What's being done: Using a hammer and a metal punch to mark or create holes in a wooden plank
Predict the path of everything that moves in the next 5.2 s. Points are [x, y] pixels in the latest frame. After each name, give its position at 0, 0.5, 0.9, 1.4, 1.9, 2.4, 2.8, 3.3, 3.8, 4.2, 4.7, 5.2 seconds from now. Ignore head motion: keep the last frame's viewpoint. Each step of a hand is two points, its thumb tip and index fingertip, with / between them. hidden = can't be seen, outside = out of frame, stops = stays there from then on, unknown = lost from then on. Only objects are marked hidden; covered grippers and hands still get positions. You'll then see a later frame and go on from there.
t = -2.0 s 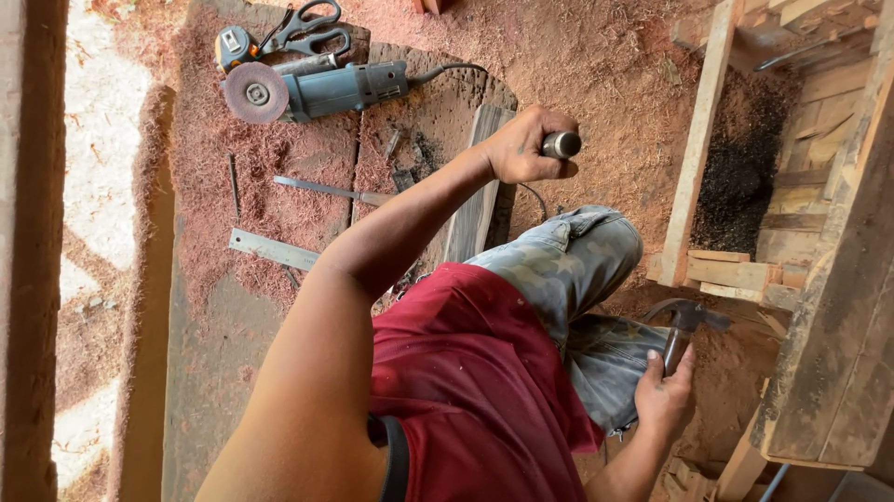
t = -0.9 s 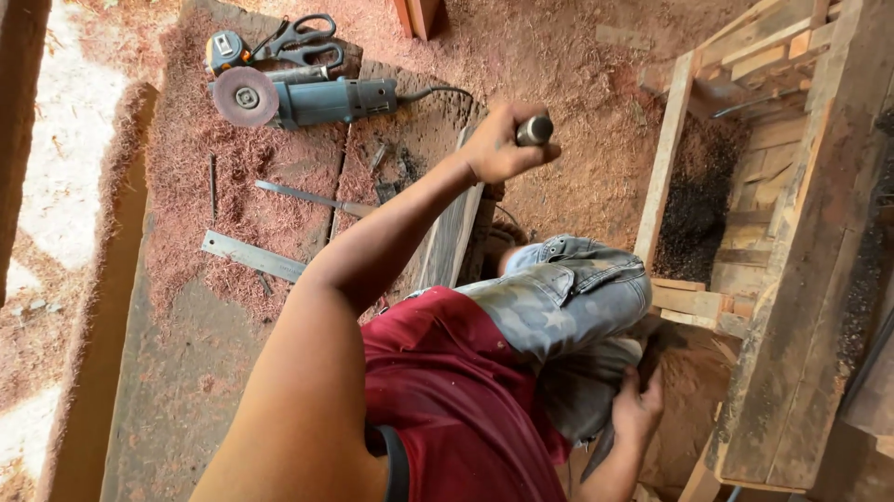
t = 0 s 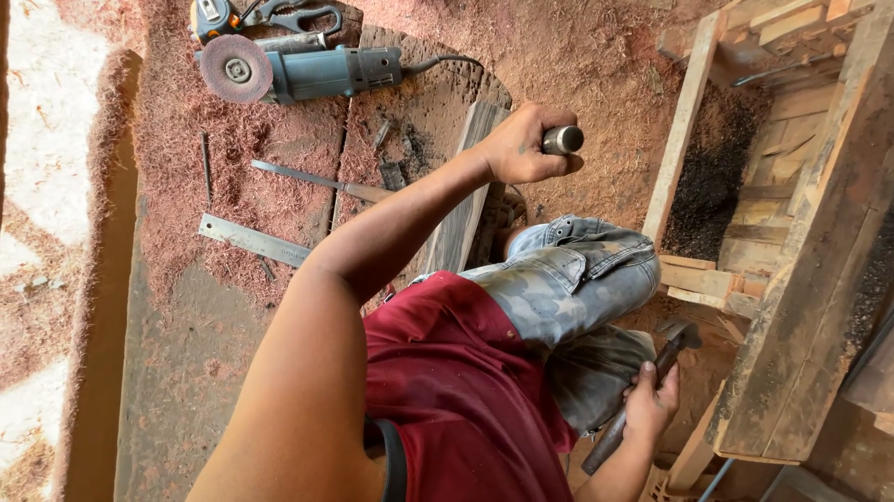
claw hammer: [654, 379] [657, 383] [668, 368] [761, 265] [781, 311] [781, 346] [737, 215] [635, 295] [644, 269] [646, 269] [652, 273] [578, 250]
wide chisel with dark metal-capped handle: [543, 142] [549, 131] [547, 138] [541, 143] [536, 152] [534, 159] [531, 154] [549, 175] [570, 159] [550, 205] [540, 183] [542, 156]
left hand: [572, 163]/[561, 158] [577, 149]/[566, 144] [576, 159]/[564, 152] [565, 164]/[551, 152] [565, 169]/[551, 160] [557, 178]/[546, 166] [555, 176]/[543, 164] [575, 189]/[573, 176] [616, 188]/[600, 172] [586, 243]/[576, 227] [572, 214]/[566, 200] [577, 191]/[572, 173]
right hand: [649, 367]/[662, 353] [652, 370]/[668, 357] [664, 354]/[692, 333] [728, 257]/[797, 233] [763, 284]/[742, 291] [716, 281]/[735, 260] [678, 240]/[667, 215] [614, 301]/[653, 272] [620, 279]/[659, 247] [622, 278]/[640, 257] [622, 285]/[647, 257] [570, 285]/[596, 251]

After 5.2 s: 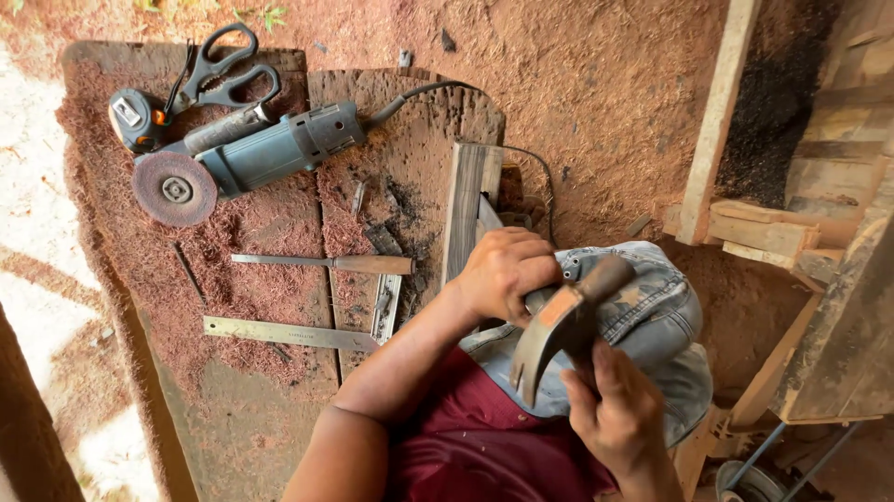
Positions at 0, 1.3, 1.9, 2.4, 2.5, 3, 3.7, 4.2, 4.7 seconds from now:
claw hammer: [578, 342] [624, 324] [656, 368] [693, 390] stops
wide chisel with dark metal-capped handle: [514, 259] [505, 227] [411, 250] [468, 252] [466, 253] [469, 260] [468, 269] [467, 245] [467, 265]
left hand: [565, 301]/[554, 281] [520, 240]/[525, 230] [441, 275]/[435, 215] [513, 267]/[490, 253] [510, 266]/[488, 254] [506, 271]/[486, 264] [506, 282]/[487, 271] [503, 259]/[487, 250] [502, 273]/[489, 266]
right hand: [576, 384]/[599, 350] [604, 351]/[645, 327] [643, 365]/[681, 340] [677, 383]/[724, 360] [679, 385]/[723, 362] [678, 386]/[720, 364] [675, 387]/[716, 363] stops

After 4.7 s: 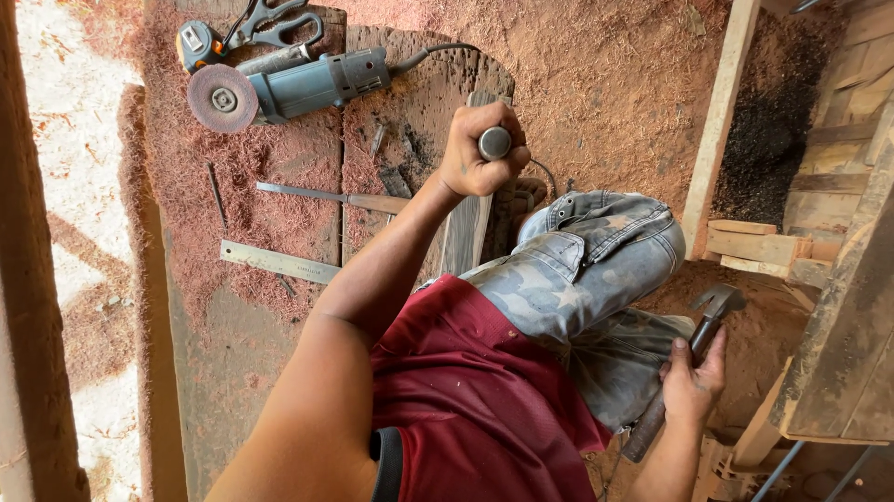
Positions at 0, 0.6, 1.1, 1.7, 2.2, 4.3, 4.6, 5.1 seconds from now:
claw hammer: [693, 353] [696, 351] [695, 351] [695, 351] [697, 349] [538, 192] [626, 221] [670, 238]
wide chisel with dark metal-capped handle: [492, 144] [499, 126] [496, 100] [498, 107] [498, 129] [485, 145] [445, 141] [489, 98]
left hand: [522, 154]/[511, 147] [532, 139]/[517, 132] [533, 113]/[516, 108] [534, 123]/[518, 116] [533, 141]/[516, 134] [531, 168]/[532, 140] [470, 138]/[461, 137] [532, 87]/[517, 88]
right hand: [679, 343]/[721, 322] [680, 342]/[722, 319] [680, 342]/[719, 318] [680, 343]/[721, 315] [682, 341]/[722, 316] [535, 227]/[547, 174] [609, 248]/[636, 200] [646, 238]/[696, 190]

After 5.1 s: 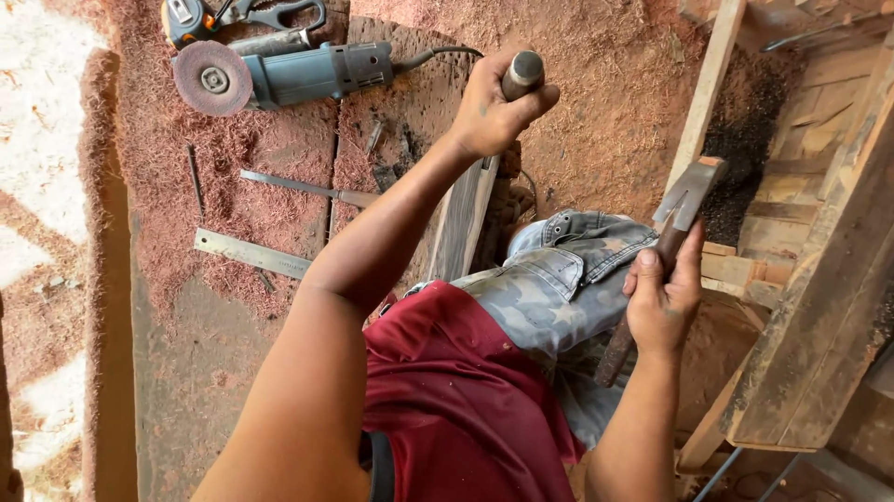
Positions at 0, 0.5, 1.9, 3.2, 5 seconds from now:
claw hammer: [666, 251] [663, 246] [542, 196] [666, 267] [530, 205]
wide chisel with dark metal-capped handle: [508, 100] [513, 99] [493, 142] [503, 131] [482, 117]
left hand: [553, 95]/[537, 94] [559, 93]/[542, 92] [541, 166]/[526, 150] [543, 142]/[520, 136] [538, 166]/[520, 148]
right hand: [644, 249]/[694, 208] [641, 249]/[689, 208] [535, 228]/[549, 176] [646, 265]/[694, 232] [538, 224]/[558, 188]

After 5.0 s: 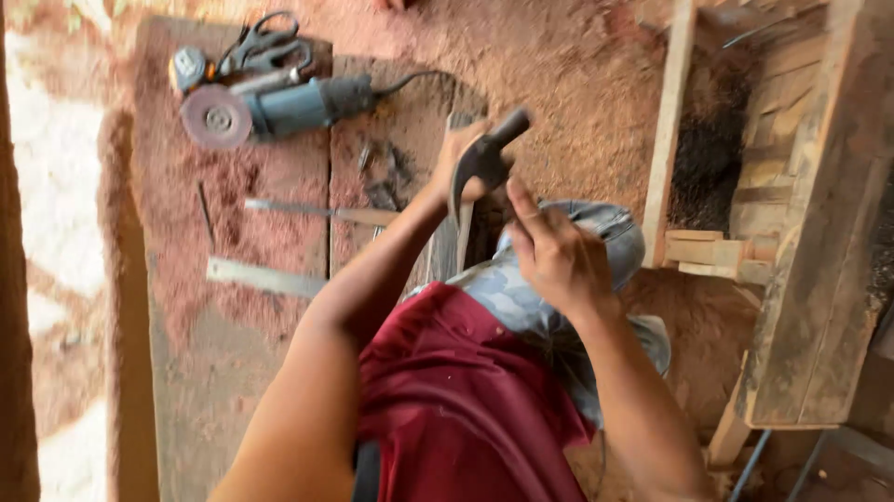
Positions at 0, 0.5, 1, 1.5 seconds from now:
claw hammer: [506, 199] [640, 210] stops
wide chisel with dark metal-capped handle: [460, 132] [381, 51] [334, 177] [337, 178]
left hand: [514, 170]/[497, 156] [438, 46]/[420, 58] [359, 176]/[367, 159] [385, 220]/[383, 201]
right hand: [518, 219]/[526, 179] [621, 232]/[653, 192] stops

